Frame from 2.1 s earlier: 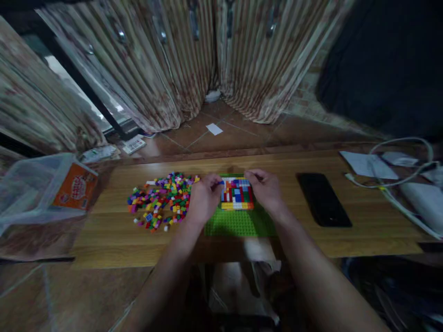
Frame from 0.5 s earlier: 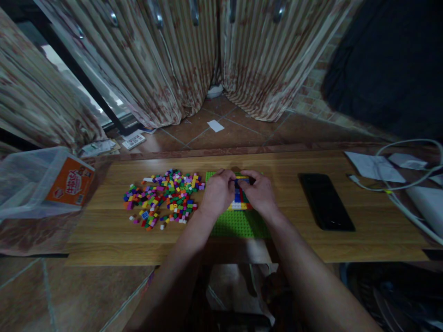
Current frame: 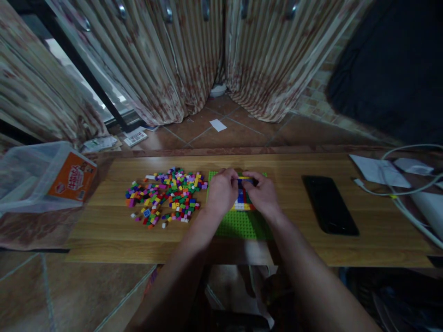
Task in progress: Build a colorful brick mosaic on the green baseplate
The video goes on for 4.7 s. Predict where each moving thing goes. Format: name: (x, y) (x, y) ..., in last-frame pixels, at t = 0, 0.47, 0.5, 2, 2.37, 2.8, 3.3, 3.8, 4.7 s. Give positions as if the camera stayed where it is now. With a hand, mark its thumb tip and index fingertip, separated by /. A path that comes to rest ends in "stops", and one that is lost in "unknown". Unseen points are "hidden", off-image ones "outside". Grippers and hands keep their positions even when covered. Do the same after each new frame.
left hand: (234, 180)/(239, 181) (234, 180)/(239, 182) (234, 180)/(239, 182) (236, 188)/(242, 187) (225, 186)/(233, 184) (185, 204)/(192, 202) (189, 205)/(194, 203) (190, 198)/(191, 198) (203, 188)/(207, 187)

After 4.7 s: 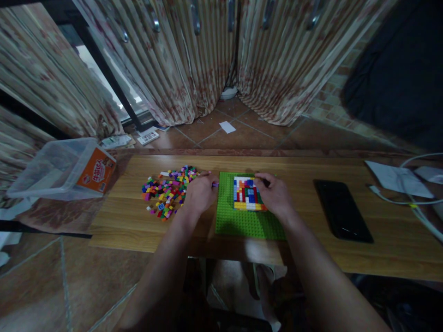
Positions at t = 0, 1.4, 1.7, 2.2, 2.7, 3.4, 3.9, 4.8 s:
small lilac brick: (215, 184) (215, 187) (215, 187) (236, 183) (250, 183) (251, 184) (251, 184) hidden
left hand: (214, 186)/(217, 186) (208, 193)/(218, 189) (214, 191)/(217, 195) (235, 186)/(240, 188) (247, 185)/(253, 187) (245, 185)/(252, 185) (245, 185)/(251, 184) (230, 183)/(238, 184)

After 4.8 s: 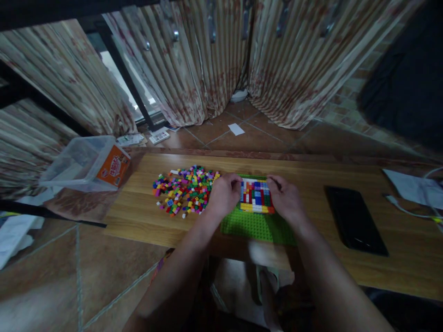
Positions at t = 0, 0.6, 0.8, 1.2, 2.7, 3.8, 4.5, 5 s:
small purple brick: hidden hidden hidden hidden (238, 184) (254, 185) (257, 185) (258, 185)
left hand: (239, 184)/(246, 185) (194, 181)/(200, 183) (178, 183)/(183, 180) (202, 179)/(208, 173) (239, 185)/(241, 183) (250, 186)/(255, 186) (252, 188)/(258, 187) (253, 189)/(259, 188)
right hand: (270, 180)/(266, 178) (265, 183)/(266, 181) (265, 183)/(265, 181) (264, 184)/(264, 181) (269, 179)/(264, 177) (260, 188)/(258, 188) (261, 188)/(259, 189) (264, 186)/(262, 184)

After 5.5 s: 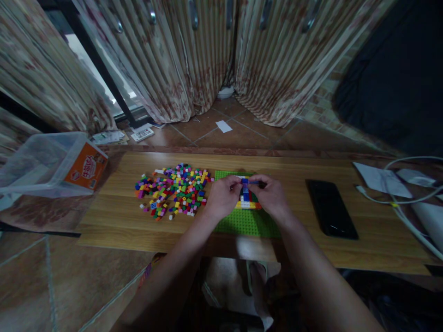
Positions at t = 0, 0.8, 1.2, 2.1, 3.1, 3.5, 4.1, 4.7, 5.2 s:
long yellow brick: (204, 176) (204, 176) (204, 176) hidden (226, 180) (235, 180) stops
left hand: (240, 186)/(246, 184) (219, 176)/(223, 174) (182, 176)/(188, 176) (200, 184)/(201, 181) (222, 181)/(228, 181) (231, 182)/(237, 180) (233, 182)/(236, 179) (234, 180)/(236, 175) (232, 176)/(234, 174)
right hand: (248, 184)/(247, 181) (255, 180)/(252, 174) (252, 178)/(251, 175) (250, 180)/(249, 176) (251, 180)/(249, 176) (251, 181)/(249, 176) (251, 181)/(249, 176) (251, 180)/(248, 175) (244, 176)/(247, 173)

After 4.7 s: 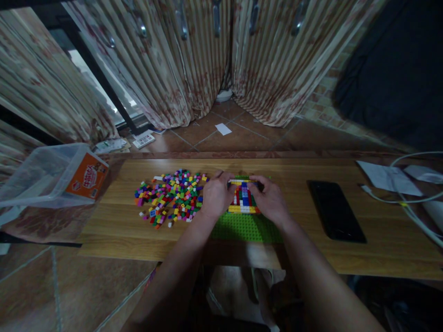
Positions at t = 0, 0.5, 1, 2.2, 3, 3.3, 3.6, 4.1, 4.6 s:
left hand: (232, 185)/(235, 179) (230, 181)/(233, 178) (232, 181)/(237, 181) (189, 189)/(197, 188) (183, 191)/(193, 188) (189, 197)/(201, 191) (192, 197)/(201, 193) (192, 192)/(199, 192) (217, 185)/(223, 187)
right hand: (250, 183)/(248, 179) (243, 179)/(246, 176) (242, 180)/(244, 179) (248, 181)/(247, 181) stops

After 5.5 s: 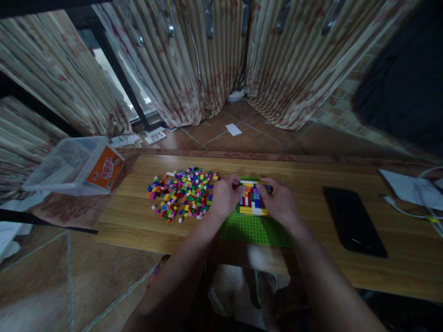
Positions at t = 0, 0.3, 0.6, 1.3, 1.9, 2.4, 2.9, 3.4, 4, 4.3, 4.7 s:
small green brick: (240, 184) (241, 183) (241, 182) (209, 175) hidden hidden hidden hidden hidden hidden hidden
tiny pale brick: hidden hidden hidden hidden hidden hidden (226, 190) (242, 187) (249, 187) (244, 186) (241, 185)
left hand: (242, 188)/(242, 183) (244, 189)/(244, 181) (245, 188)/(244, 184) (211, 174)/(212, 178) (202, 205)/(208, 206) (207, 204)/(212, 207) (224, 192)/(229, 195) (241, 190)/(244, 190) (247, 187)/(250, 189) (242, 188)/(246, 186) (238, 189)/(244, 182)

